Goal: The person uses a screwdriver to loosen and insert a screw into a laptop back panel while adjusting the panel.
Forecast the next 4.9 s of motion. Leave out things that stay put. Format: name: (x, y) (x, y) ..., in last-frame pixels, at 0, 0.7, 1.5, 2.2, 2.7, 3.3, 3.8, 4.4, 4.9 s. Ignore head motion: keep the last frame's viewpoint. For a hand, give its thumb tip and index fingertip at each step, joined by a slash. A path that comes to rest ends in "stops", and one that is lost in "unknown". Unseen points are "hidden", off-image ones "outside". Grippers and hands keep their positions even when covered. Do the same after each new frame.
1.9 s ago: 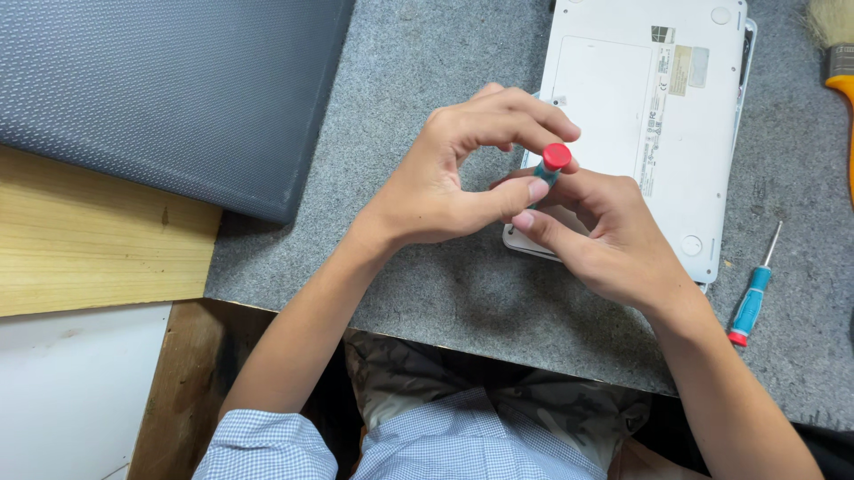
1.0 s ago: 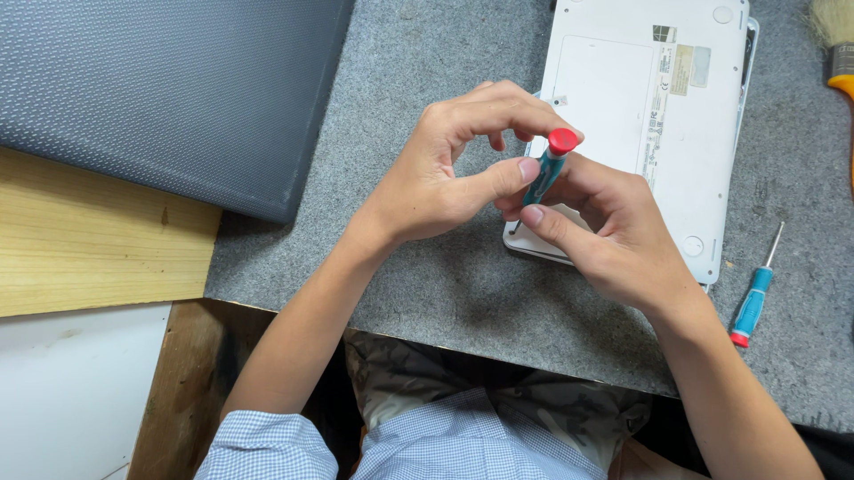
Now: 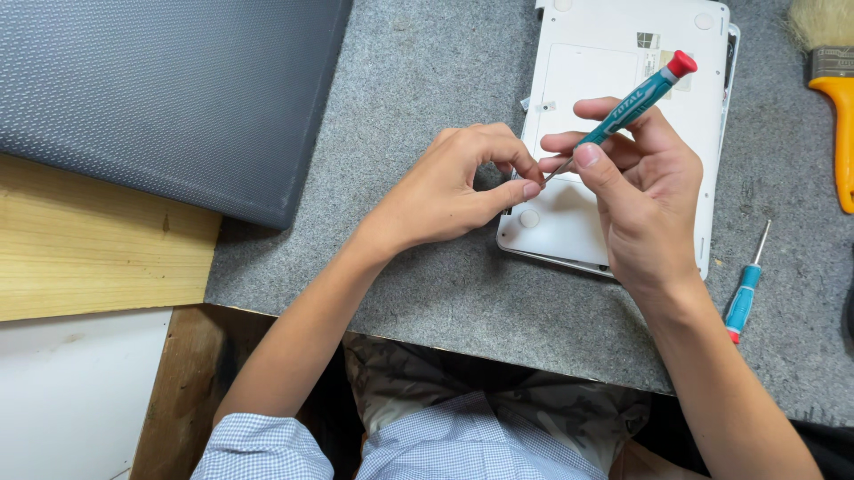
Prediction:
teal precision screwdriver with red cap: (618, 119) (683, 99) (805, 136) hidden hidden (821, 219) stops
white laptop back panel: (621, 136) (621, 136) (621, 136) (632, 129) (611, 142) (596, 179) (594, 174) (620, 143) (629, 131)
white laptop body with exposed battery and boards: (622, 144) (622, 144) (622, 144) (634, 142) (617, 157) (606, 192) (593, 186) stops
left hand: (539, 192)/(536, 202) (510, 172)/(515, 169) (554, 255)/(585, 207) (587, 288)/(581, 183) (507, 265)/(547, 199) (478, 149)/(460, 94) (402, 151)/(398, 129) (403, 113)/(405, 123) (400, 92)/(402, 92)
right hand: (581, 155)/(585, 120) (621, 133)/(633, 97) (759, 133)/(808, 85) (718, 78)/(738, 33) (699, 52)/(713, 23) (703, 221)/(737, 106) (709, 253)/(715, 128) (774, 145)/(808, 104) (820, 122)/outside

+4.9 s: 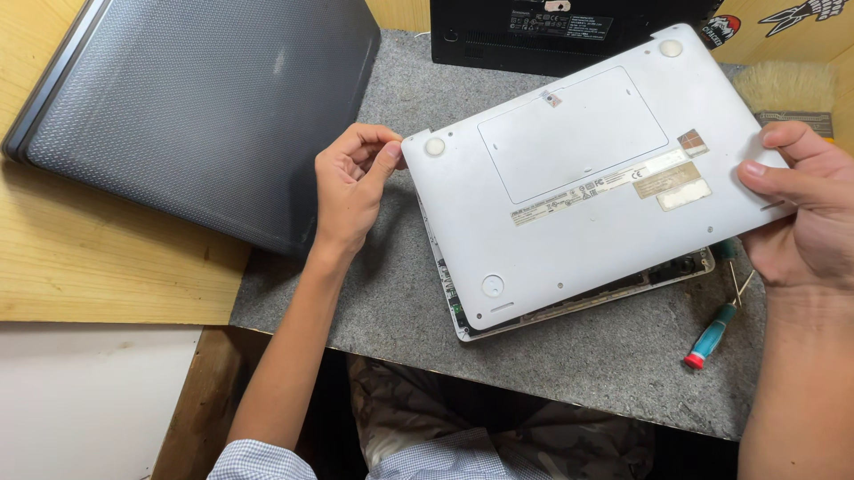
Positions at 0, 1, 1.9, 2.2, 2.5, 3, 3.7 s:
left hand: (400, 150)/(402, 151) (405, 158)/(410, 162) (413, 169)/(404, 163) (407, 169)/(417, 166) (416, 178)/(426, 179) (414, 169)/(419, 175) (410, 178)/(415, 184)

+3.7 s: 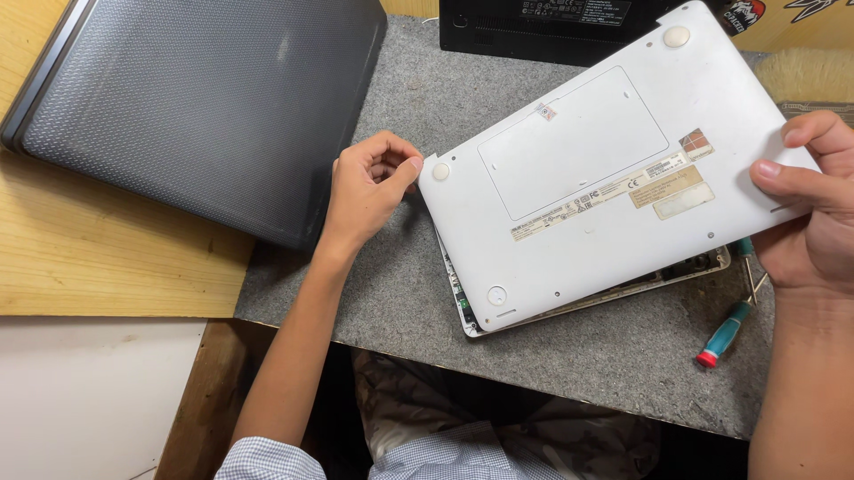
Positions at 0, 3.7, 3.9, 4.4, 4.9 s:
white laptop back panel: (610, 169) (660, 158) (642, 164) (637, 170) (637, 171)
left hand: (418, 169)/(423, 176) (388, 136)/(387, 144) (420, 138)/(429, 144) (452, 160)/(457, 163) (453, 166)/(456, 168)
right hand: (762, 176)/(798, 157) outside/(840, 129) (812, 162)/(821, 124) (807, 165)/(808, 130) (806, 163)/(801, 119)

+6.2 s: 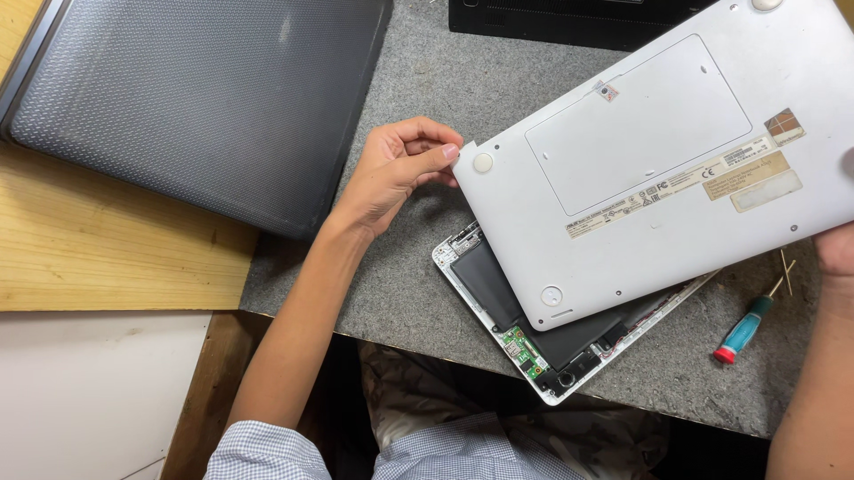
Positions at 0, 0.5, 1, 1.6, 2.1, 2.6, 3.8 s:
white laptop back panel: (667, 163) (667, 166) (667, 167) (658, 158) (646, 127) (631, 111) (644, 3)
left hand: (462, 156)/(463, 146) (467, 166)/(464, 150) (465, 168)/(459, 160) (456, 152)/(465, 144) (455, 128)/(467, 137) (463, 116)/(471, 82) (484, 4)/(468, 24)

